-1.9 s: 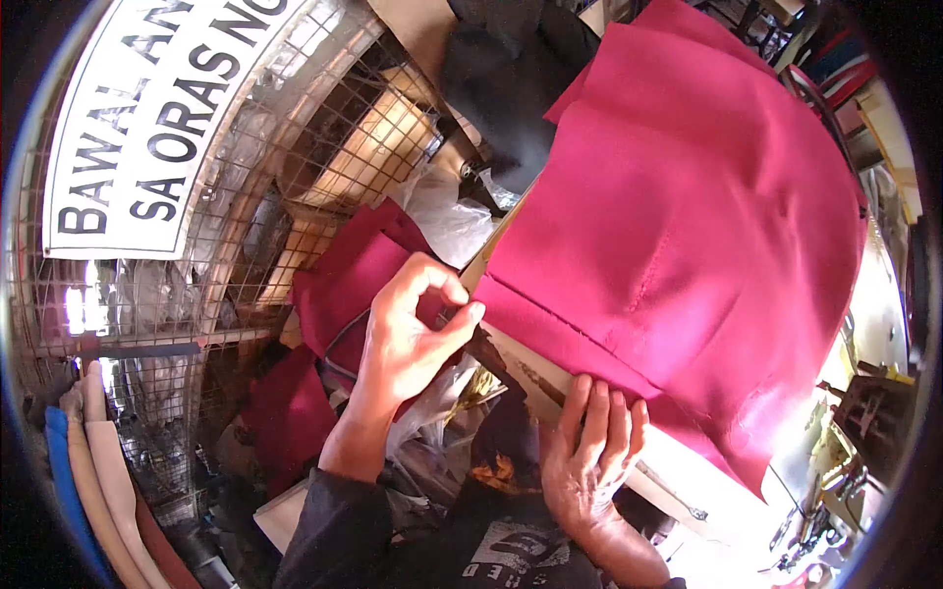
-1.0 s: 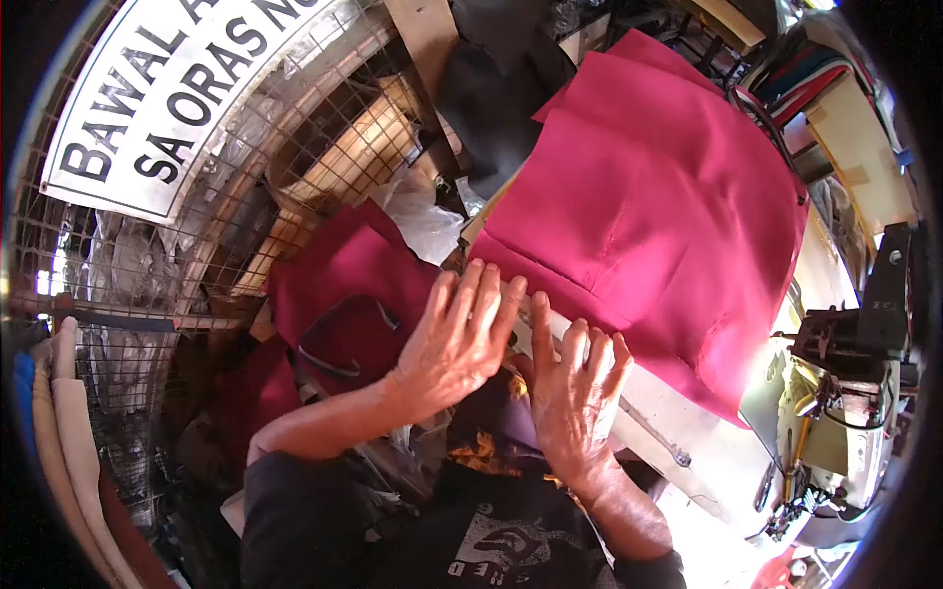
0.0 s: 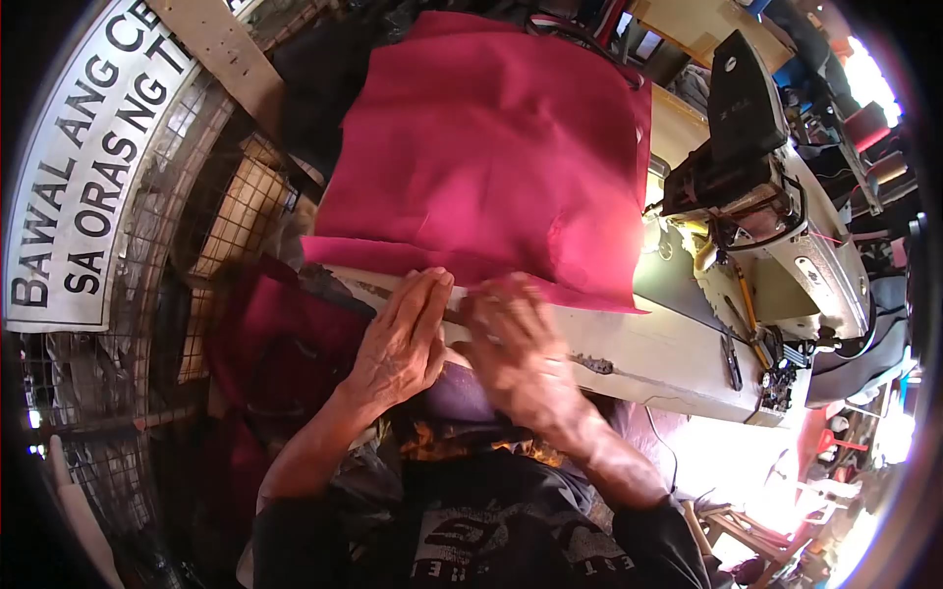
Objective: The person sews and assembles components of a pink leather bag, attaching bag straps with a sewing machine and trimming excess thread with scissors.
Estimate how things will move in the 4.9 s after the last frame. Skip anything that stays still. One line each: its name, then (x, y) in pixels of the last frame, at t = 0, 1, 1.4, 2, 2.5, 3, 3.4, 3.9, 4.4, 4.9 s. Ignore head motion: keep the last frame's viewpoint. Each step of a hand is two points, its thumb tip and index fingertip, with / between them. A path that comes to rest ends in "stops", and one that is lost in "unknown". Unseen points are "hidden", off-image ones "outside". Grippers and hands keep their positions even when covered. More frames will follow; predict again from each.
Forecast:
pink bag panel with striped strap: (494, 169) (492, 204) (490, 208) (488, 206) (485, 184) (485, 188) (493, 184) (509, 189) (502, 214) (500, 219)
left hand: (439, 334)/(448, 279) (435, 344)/(426, 302) (434, 344)/(425, 306) (473, 358)/(465, 302) (480, 365)/(486, 300) (460, 345)/(455, 293) (463, 346)/(465, 290) (511, 360)/(523, 315) (506, 367)/(506, 337) (504, 370)/(511, 341)
right hand: (473, 343)/(472, 292) (550, 354)/(549, 332) (547, 335)/(548, 314) (545, 314)/(559, 277) (532, 357)/(529, 314) (509, 355)/(503, 305) (522, 350)/(511, 300) (607, 333)/(641, 296) (586, 373)/(595, 349) (589, 365)/(597, 337)

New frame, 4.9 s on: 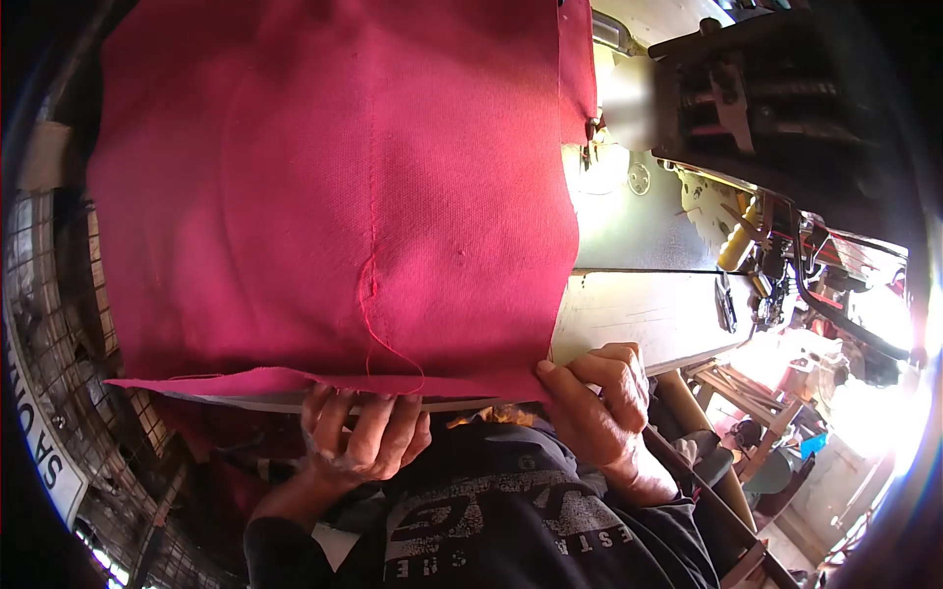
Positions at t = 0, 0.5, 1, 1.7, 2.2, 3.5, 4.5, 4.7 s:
pink bag panel with striped strap: (339, 191) (332, 176) (310, 145) (297, 152) (262, 155) hidden (359, 292) (364, 288)
left hand: (421, 419)/(415, 385) (454, 421)/(446, 378) (448, 427)/(464, 384) (394, 420)/(386, 394) (246, 403)/(218, 377) unknown
right hand: (537, 387)/(542, 364) (540, 366)/(558, 359) (480, 426)/(475, 392) (493, 406)/(497, 382) (434, 428)/(417, 418) unknown

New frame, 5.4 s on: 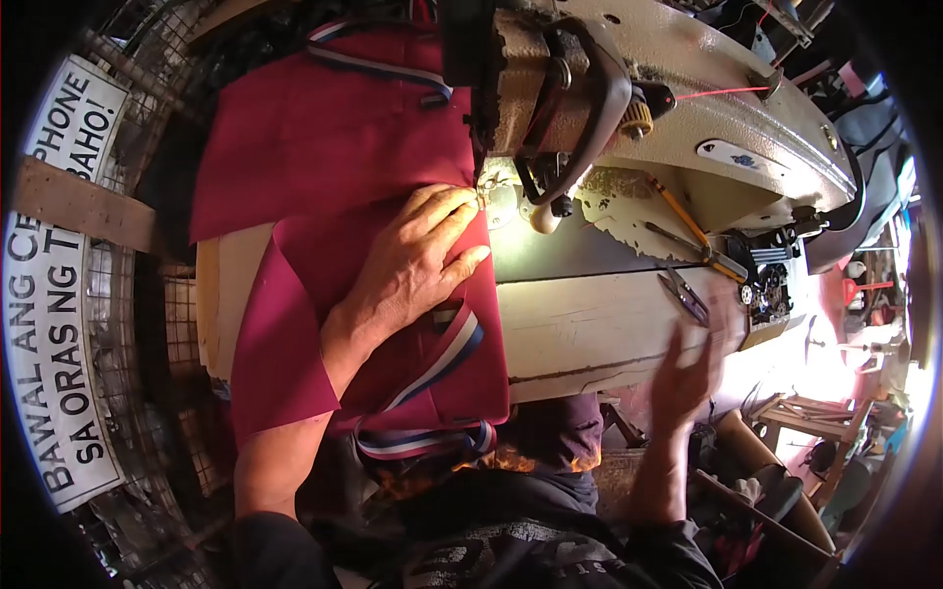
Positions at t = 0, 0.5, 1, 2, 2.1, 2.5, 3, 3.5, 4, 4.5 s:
pink bag panel with striped strap: (368, 317) (366, 322) (364, 320) (364, 306) (346, 304) stops
pink bag panel with striped strap: (339, 135) (339, 135) (339, 135) (339, 135) (339, 135) (306, 114) (309, 116) (289, 110) hidden (181, 561)
dark thread-snipping scissors: (685, 296) (685, 296) (685, 296) (672, 268) (653, 249) (590, 190) (532, 147) (600, 205) (682, 292) (682, 292)
left hand: (476, 251)/(476, 204) (474, 261)/(476, 217) (476, 264)/(479, 220) (449, 206)/(457, 171) (442, 167)/(456, 143) (444, 118)/(458, 94) (446, 123)/(454, 97) (414, 91)/(418, 65) unknown
right hand: (672, 322)/(706, 287) (727, 287)/(743, 261) (723, 284)/(755, 258) (679, 280)/(675, 260) (659, 247)/(651, 229) (586, 200)/(588, 189) (608, 217)/(609, 203) (666, 291)/(669, 256) (343, 370)/(60, 285) (213, 561)/(192, 541)

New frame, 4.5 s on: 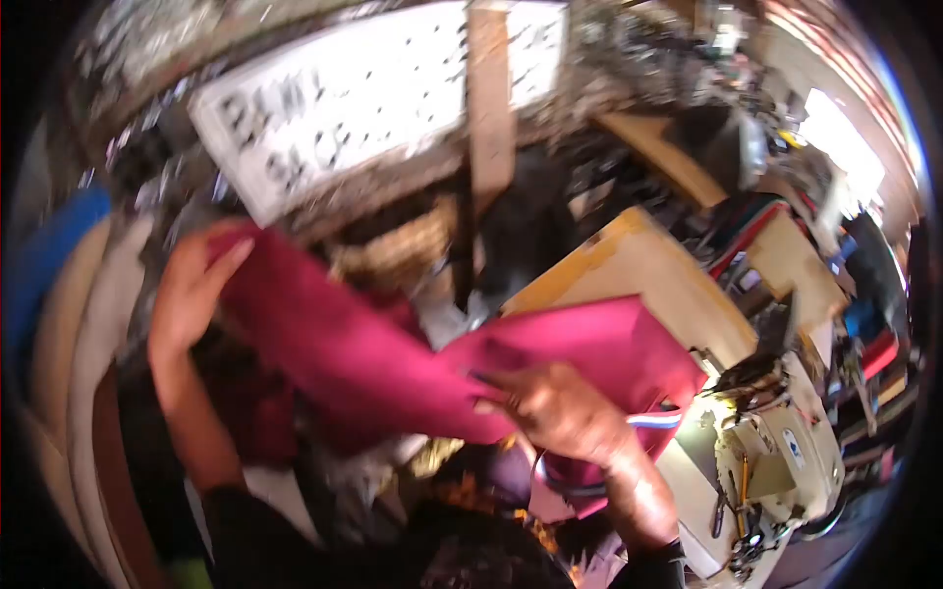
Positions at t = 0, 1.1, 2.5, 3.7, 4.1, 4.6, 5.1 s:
pink bag panel with striped strap: (597, 361) (597, 361) (600, 396) (610, 388) (621, 381) (623, 377) (624, 368)
left hand: (243, 244)/(249, 237) (331, 459)/(334, 439) (586, 522)/(598, 516) (656, 462)/(676, 428) (664, 452)/(685, 418) (660, 449)/(679, 421) (668, 432)/(688, 406)
right hand: (489, 402)/(483, 374) (420, 467)/(402, 435) (620, 500)/(607, 504) (614, 523)/(628, 492) (620, 515)/(638, 482) (631, 506)/(644, 476) (645, 487)/(660, 457)

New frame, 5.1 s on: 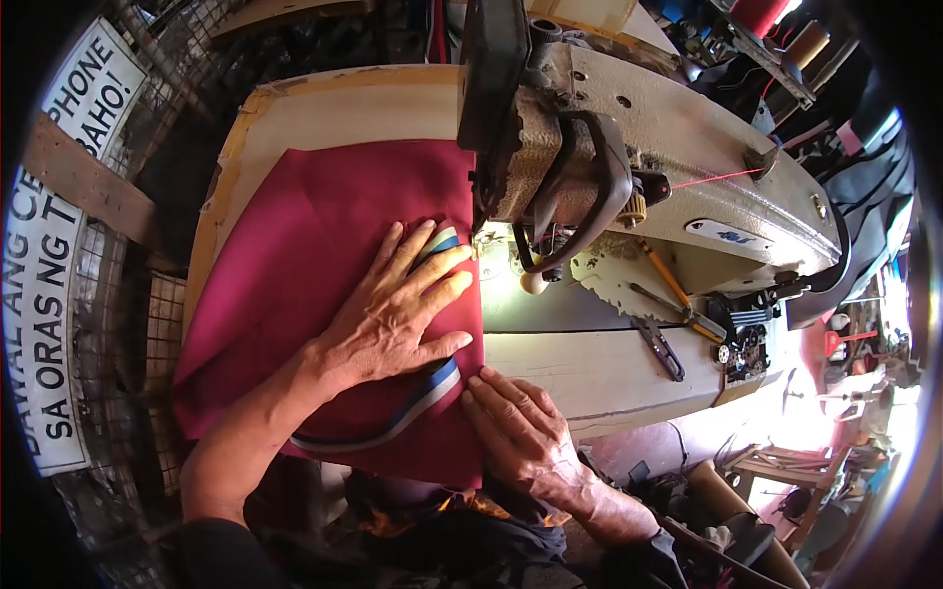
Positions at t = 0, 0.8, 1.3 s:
pink bag panel with striped strap: (339, 294) (332, 284) (305, 282)
left hand: (462, 336)/(464, 273) (444, 292)/(456, 230) (390, 368)/(397, 349)
right hand: (490, 440)/(471, 394) (486, 388)/(470, 346) (465, 349)/(457, 328)

